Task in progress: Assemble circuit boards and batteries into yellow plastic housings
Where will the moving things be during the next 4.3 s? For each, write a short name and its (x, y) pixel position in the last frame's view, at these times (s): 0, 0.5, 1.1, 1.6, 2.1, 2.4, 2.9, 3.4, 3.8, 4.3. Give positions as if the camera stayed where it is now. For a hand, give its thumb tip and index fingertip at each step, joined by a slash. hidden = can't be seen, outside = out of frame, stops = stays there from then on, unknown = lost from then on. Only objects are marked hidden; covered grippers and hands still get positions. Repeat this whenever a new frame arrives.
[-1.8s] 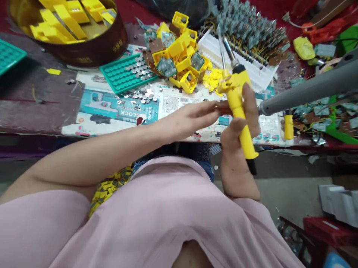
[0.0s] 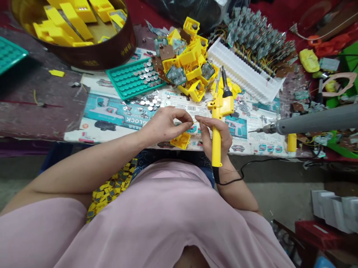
yellow soldering gun: (218, 117) (220, 119) (261, 151) (224, 151) (217, 151) (217, 150) (232, 154) (233, 105) (211, 113) (244, 162)
small round black speaker: hidden hidden (214, 111) (214, 111) (214, 111) (214, 111) (214, 111) (214, 111) (197, 122) (197, 122)
left hand: (190, 124)/(191, 125) (190, 123)/(190, 124) (186, 118)/(185, 119) (186, 117)/(185, 118) (186, 117)/(186, 118) (185, 117)/(185, 118) (186, 119)/(184, 121) (188, 122)/(187, 123) (186, 125)/(186, 126) (190, 125)/(190, 126)
right hand: (199, 127)/(203, 121) (199, 126)/(205, 122) (256, 154)/(266, 130) (212, 151)/(222, 144) (210, 153)/(213, 150) (210, 151)/(212, 148) (225, 156)/(241, 147) (216, 114)/(217, 106) (197, 127)/(198, 116) (230, 163)/(245, 150)

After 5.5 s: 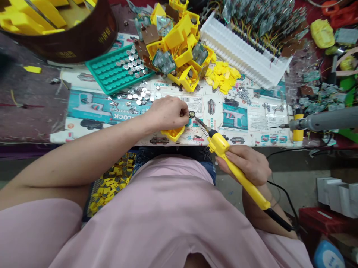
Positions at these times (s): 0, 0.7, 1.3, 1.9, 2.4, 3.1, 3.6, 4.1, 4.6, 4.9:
yellow soldering gun: (225, 156) (233, 149) (223, 119) (202, 98) (234, 155) (211, 156) (228, 153) (216, 128) (206, 108) (204, 107)
left hand: (184, 118)/(185, 119) (183, 116)/(183, 117) (182, 115)/(181, 117) (181, 116)/(178, 117) (179, 116)/(178, 118) (180, 116)/(179, 117) (180, 116)/(179, 117) (182, 119)/(181, 118) (182, 117)/(181, 118) (170, 141)/(180, 114)
right hand: (218, 156)/(223, 157) (218, 156)/(237, 136) (205, 125)/(205, 116) (191, 116)/(187, 105) (228, 156)/(239, 141) (205, 160)/(208, 158) (220, 154)/(231, 142) unknown

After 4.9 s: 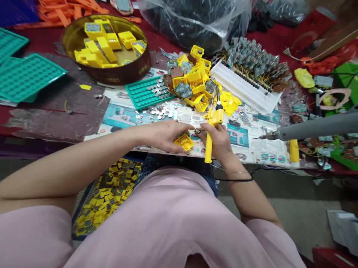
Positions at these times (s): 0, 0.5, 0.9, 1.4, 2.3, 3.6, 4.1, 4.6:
yellow soldering gun: (213, 125) (210, 126) (214, 128) (215, 134) (220, 136) (300, 153) (288, 147) (273, 140)
yellow plastic housing: (184, 142) (186, 143) (191, 142) stops
small round black speaker: (197, 132) (196, 133) (199, 135) (196, 140) stops
left hand: (183, 150)/(192, 129) (182, 149)/(189, 130) (189, 149)/(194, 122) (194, 149)/(195, 126) (178, 147)/(180, 132) (184, 148)/(188, 125) (180, 148)/(181, 137) (174, 141)/(183, 134)
right hand: (199, 133)/(199, 126) (198, 135)/(197, 126) (199, 136)/(202, 126) (198, 142)/(202, 131) (196, 153)/(205, 135) (311, 131)/(293, 139) unknown

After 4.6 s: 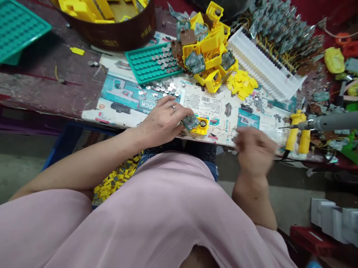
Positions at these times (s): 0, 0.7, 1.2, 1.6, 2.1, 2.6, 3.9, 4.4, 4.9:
yellow plastic housing: (200, 127) (199, 127) (194, 128) (198, 128) (194, 128) (192, 122) (194, 128) stops
small round black speaker: (203, 124) (203, 124) (199, 128) (200, 128) (194, 130) hidden (196, 127) (198, 129) (198, 129)
small grey-green circuit board: (190, 122) (207, 115) (207, 127) (211, 119) (207, 120) (210, 126) (208, 131) (207, 134) (204, 132)
left hand: (181, 122)/(191, 116) (194, 133)/(199, 103) (194, 138)/(204, 111) (195, 134)/(202, 108) (199, 139)/(199, 104) (191, 133)/(201, 105) (184, 132)/(197, 125) (183, 132)/(195, 130) (187, 137)/(192, 132)
right hand: (232, 126)/(225, 125) (211, 117)/(206, 118) (206, 134)/(208, 125) (209, 125)/(213, 114) (206, 126)/(207, 120) (207, 131)/(207, 116) (206, 133)/(206, 125) (205, 138)/(204, 127) (199, 131)/(193, 125)

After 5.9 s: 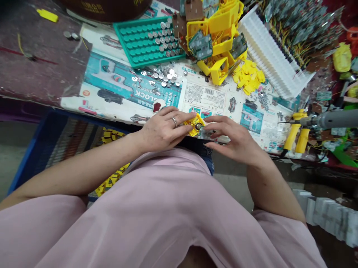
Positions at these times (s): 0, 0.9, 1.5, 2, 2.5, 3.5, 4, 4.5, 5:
small grey-green circuit board: (206, 132) (201, 124) (194, 124) (191, 124) (192, 125) (194, 127) (195, 127) (197, 119) (198, 118)
grey electric screwdriver: (340, 119) (340, 119) (340, 119) (340, 119) (340, 119) (340, 119) (340, 119) outside outside
left hand: (186, 132)/(191, 128) (186, 131)/(191, 128) (194, 137)/(194, 114) (186, 132)/(189, 125) (184, 131)/(192, 126) (186, 132)/(191, 128) (184, 133)/(190, 128) (190, 125)/(197, 118) (214, 104)/(235, 75)
right hand: (207, 144)/(201, 131) (203, 125)/(202, 117) (199, 121)/(192, 120) (197, 125)/(193, 119) (195, 130)/(194, 122) (196, 131)/(197, 128) unknown

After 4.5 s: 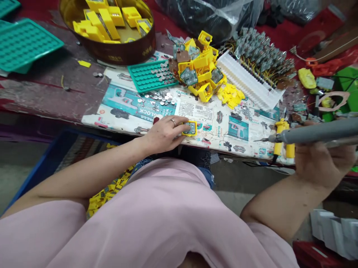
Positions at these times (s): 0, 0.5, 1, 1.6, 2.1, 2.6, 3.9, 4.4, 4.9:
grey electric screwdriver: (323, 132) (312, 70) (349, 37) (264, 67) (252, 69) (252, 88) hidden (300, 116) (327, 133)
left hand: (184, 134)/(190, 128) (199, 115)/(210, 94) (221, 121)/(203, 93) (164, 85)/(163, 90) (176, 111)/(176, 112) (187, 127)/(194, 118) (187, 134)/(188, 130) (188, 137)/(190, 121) (186, 126)/(185, 119)
right hand: (313, 148)/(339, 125) (245, 101)/(245, 99) (225, 105)/(235, 88) (225, 76)/(223, 81) (217, 73)/(231, 51) (230, 83)/(193, 91) unknown

